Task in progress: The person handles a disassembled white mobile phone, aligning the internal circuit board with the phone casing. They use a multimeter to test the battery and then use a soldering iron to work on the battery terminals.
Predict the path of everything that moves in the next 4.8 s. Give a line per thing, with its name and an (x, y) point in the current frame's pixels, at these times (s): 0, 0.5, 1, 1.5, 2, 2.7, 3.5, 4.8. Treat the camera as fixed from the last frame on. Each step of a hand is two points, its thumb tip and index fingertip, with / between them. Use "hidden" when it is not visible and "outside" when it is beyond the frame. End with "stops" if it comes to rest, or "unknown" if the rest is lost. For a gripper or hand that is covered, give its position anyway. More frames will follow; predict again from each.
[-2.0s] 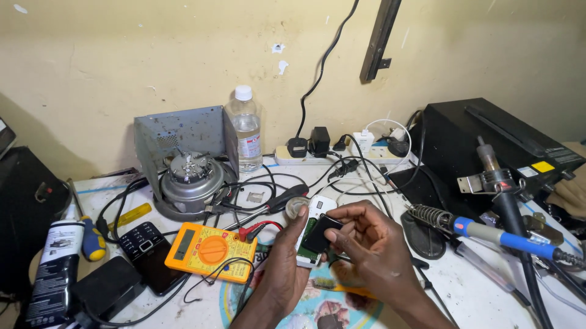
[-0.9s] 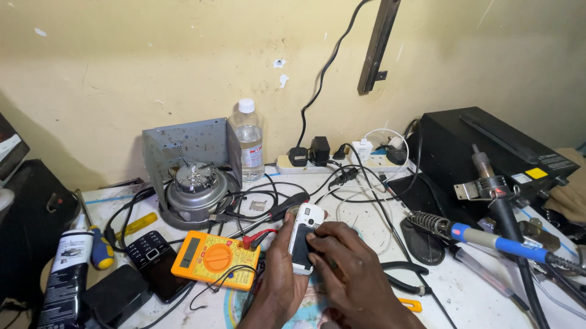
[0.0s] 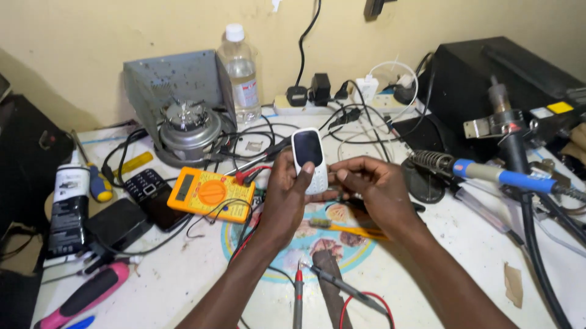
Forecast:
left hand: (310, 165)/(311, 158) (318, 172)/(312, 156) (320, 176)/(315, 160) (319, 177)/(311, 165) (319, 177)/(311, 164) (319, 176)/(310, 164) (318, 175)/(310, 161) (314, 178)/(310, 163)
right hand: (337, 173)/(335, 163) (331, 177)/(329, 163) (364, 156)/(352, 136) (321, 185)/(315, 173) (318, 192)/(316, 172) (318, 190)/(317, 170) (318, 191)/(319, 169) (317, 192)/(316, 174)

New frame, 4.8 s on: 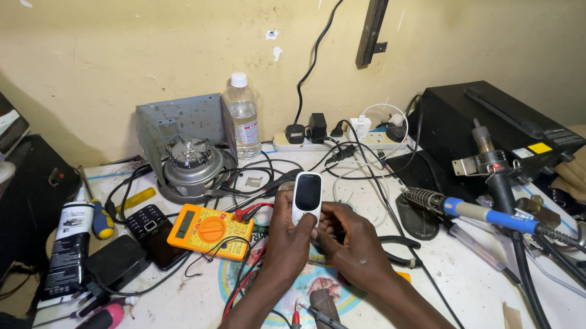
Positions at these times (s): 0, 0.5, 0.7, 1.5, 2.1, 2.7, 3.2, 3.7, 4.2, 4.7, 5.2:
white mobile phone: (307, 203) (331, 215) stops
left hand: (310, 217)/(306, 202) (329, 232)/(332, 212) (330, 234)/(334, 215) (329, 235)/(335, 210) (328, 236)/(332, 211) (330, 236)/(334, 208) (329, 239)/(331, 208) (330, 237)/(332, 208) (330, 237)/(331, 207) stops
right hand: (313, 231)/(312, 212) (340, 196)/(346, 192) (346, 192)/(341, 192) (340, 196)/(343, 194) (344, 193)/(343, 197) (343, 195)/(348, 201) stops

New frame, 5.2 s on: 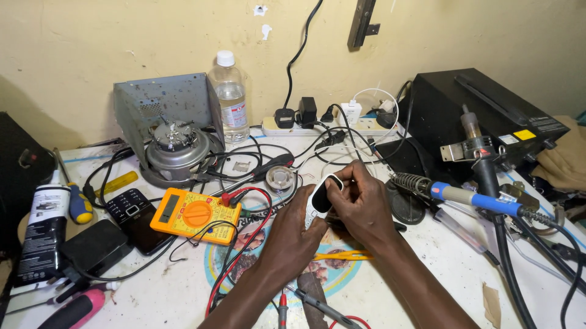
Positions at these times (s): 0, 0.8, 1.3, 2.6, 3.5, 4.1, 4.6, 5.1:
white mobile phone: (320, 202) (308, 195) stops
left hand: (319, 221)/(317, 187) (312, 209)/(313, 190) (317, 206)/(310, 187) (307, 205)/(303, 188) stops
right hand: (330, 181)/(338, 187) (326, 186)/(323, 166) (324, 189)/(320, 175) (315, 195)/(310, 191) (316, 196)/(312, 196) (317, 201)/(307, 193) stops

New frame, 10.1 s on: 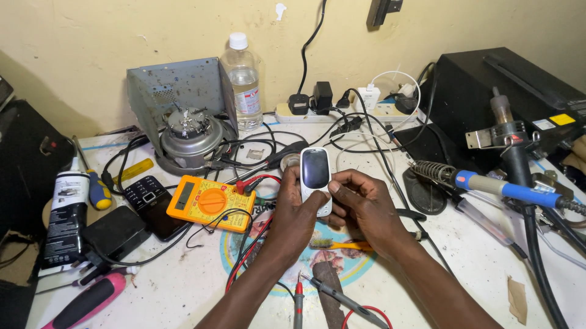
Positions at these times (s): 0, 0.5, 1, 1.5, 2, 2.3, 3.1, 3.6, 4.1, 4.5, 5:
right hand: (328, 187)/(322, 186) (329, 186)/(322, 186) (336, 179)/(328, 172) (329, 190)/(328, 177) (330, 191)/(329, 179) stops

